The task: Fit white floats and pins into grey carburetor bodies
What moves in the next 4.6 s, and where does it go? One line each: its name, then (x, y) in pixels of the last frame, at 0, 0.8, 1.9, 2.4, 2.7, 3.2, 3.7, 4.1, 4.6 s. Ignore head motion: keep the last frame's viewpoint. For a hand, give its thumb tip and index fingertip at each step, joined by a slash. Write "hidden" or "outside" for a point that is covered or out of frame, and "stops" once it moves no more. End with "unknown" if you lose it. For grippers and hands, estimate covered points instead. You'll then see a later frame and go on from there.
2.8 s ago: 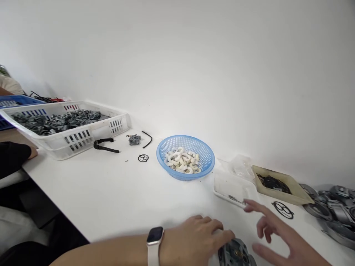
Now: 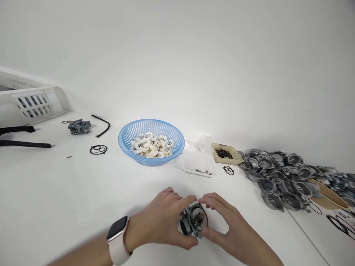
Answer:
grey carburetor body: (192, 220) (195, 225) (196, 227) (196, 227) (196, 226) (196, 226) (197, 223) (194, 217) (197, 218)
clear plastic tray of pins: (197, 165) (197, 165) (207, 166) (204, 175) stops
small metal pin: hidden hidden hidden hidden hidden hidden hidden (200, 171) (192, 197)
left hand: (194, 249)/(196, 206) (194, 252)/(204, 203) (195, 253)/(206, 206) (193, 253)/(204, 207) (197, 251)/(201, 210) (198, 251)/(201, 212) (200, 253)/(197, 210) (198, 245)/(196, 202) (191, 193)/(190, 203)
right hand: (202, 225)/(197, 203) (196, 169)/(197, 167) (220, 166)/(228, 172) (219, 183)/(220, 189) (214, 190)/(214, 187) (200, 174)/(201, 170) (200, 175)/(200, 170) (202, 174)/(204, 174) (195, 198)/(199, 201)

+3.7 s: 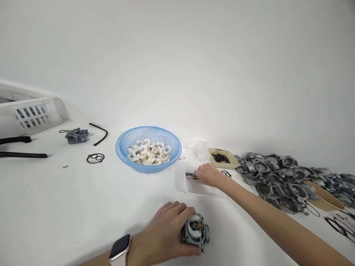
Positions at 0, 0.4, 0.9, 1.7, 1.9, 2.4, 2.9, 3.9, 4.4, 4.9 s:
grey carburetor body: (195, 231) (192, 225) (195, 225) (195, 225) (195, 225) (195, 223) stops
white horseshoe float: (194, 227) (192, 221) (194, 222) (194, 222) (194, 222) (193, 219) (194, 219) stops
small metal pin: hidden (198, 176) (189, 203) (184, 194) (189, 196) (203, 213) (202, 211) (200, 207) (201, 213) hidden
left hand: (199, 263)/(195, 218) (197, 254)/(193, 209) (188, 200)/(188, 210) (188, 193)/(189, 200) (191, 198)/(192, 201) (189, 228)/(196, 214) (188, 226)/(197, 213) (191, 226)/(201, 210) (197, 225)/(201, 211) (192, 234)/(196, 212)
right hand: (198, 181)/(198, 175) (199, 180)/(201, 180) (193, 205)/(197, 207) (186, 197)/(181, 200) (188, 197)/(187, 199) (206, 213)/(203, 215) (205, 211)/(201, 215) (205, 215)/(198, 204) (205, 223)/(197, 207) (205, 223)/(197, 203)

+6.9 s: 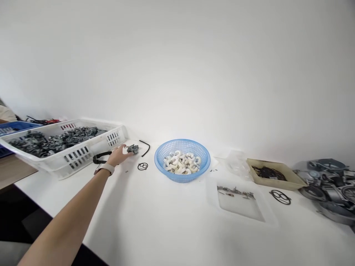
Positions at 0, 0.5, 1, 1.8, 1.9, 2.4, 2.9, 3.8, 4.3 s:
grey carburetor body: (133, 149) (134, 148) (191, 192) (223, 248) (221, 246) (210, 246) (215, 247) (216, 238) (216, 239)
white horseshoe float: hidden hidden hidden hidden hidden (191, 163) (238, 250) (225, 243) (228, 251)
left hand: (130, 147)/(127, 145) (137, 138)/(136, 135) (190, 196)/(182, 182) outside/(229, 240) outside/(228, 236) outside/(229, 221) outside/(226, 243) outside/(226, 244) outside/(225, 244)

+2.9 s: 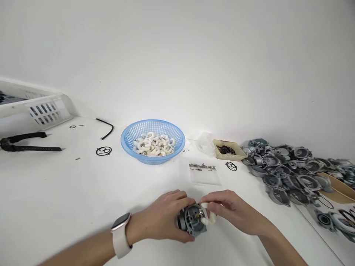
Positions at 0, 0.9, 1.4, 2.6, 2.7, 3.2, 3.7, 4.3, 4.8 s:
grey carburetor body: (192, 220) (191, 221) (190, 221) (193, 221) (193, 221) (193, 222) (192, 215) stops
white horseshoe float: (208, 214) (198, 213) (198, 217) (194, 217) (194, 215) (192, 216) (191, 212) stops
small metal pin: hidden hidden hidden hidden hidden hidden hidden (216, 186) (201, 200)
left hand: (190, 244)/(196, 210) (189, 240)/(196, 211) (188, 240)/(196, 211) (188, 249)/(198, 192) (189, 249)/(199, 192) (190, 246)/(199, 207) (192, 236)/(195, 206) (191, 222)/(195, 203) (190, 221)/(196, 205)
right hand: (204, 203)/(199, 212) (206, 222)/(201, 217) (198, 232)/(202, 220) (212, 210)/(202, 194) (213, 207)/(203, 193) (194, 169)/(195, 165) (190, 171)/(190, 165) (218, 187)/(218, 189) (205, 203)/(202, 202)

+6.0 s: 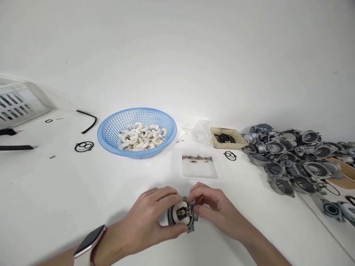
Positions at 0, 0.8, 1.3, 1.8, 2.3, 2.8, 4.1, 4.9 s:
grey carburetor body: (183, 215) (183, 216) (182, 216) (183, 216) (193, 205) stops
white horseshoe float: (181, 213) (181, 214) (181, 213) (181, 213) (191, 202) (190, 205) (190, 203) (190, 202)
left hand: (183, 223)/(184, 208) (178, 230)/(185, 205) (174, 219)/(176, 194) (168, 229)/(173, 210) (181, 220)/(186, 201) (180, 226)/(184, 201) (178, 221)/(184, 198) (180, 222)/(189, 192)
right hand: (194, 209)/(188, 206) (195, 221)/(189, 210) (185, 245)/(178, 196) (180, 245)/(174, 200) (198, 230)/(187, 187) (196, 224)/(182, 191) (206, 210)/(195, 192) (206, 206)/(196, 192)

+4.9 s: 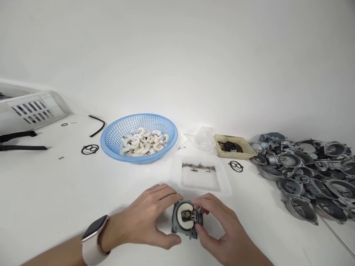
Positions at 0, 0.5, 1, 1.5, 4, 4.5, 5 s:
grey carburetor body: (187, 219) (187, 220) (185, 233) (187, 240) (188, 227) (188, 227) hidden
white horseshoe float: (186, 216) (186, 217) (185, 242) (188, 249) (186, 223) (186, 223) hidden
left hand: (174, 237)/(186, 203) (178, 239)/(183, 208) (175, 241)/(176, 214) (182, 252)/(182, 218) unknown
right hand: (203, 222)/(191, 205) (196, 244)/(187, 205) (194, 241)/(187, 216) (199, 257)/(188, 221) (193, 255)/(188, 195) (195, 258)/(187, 198) unknown

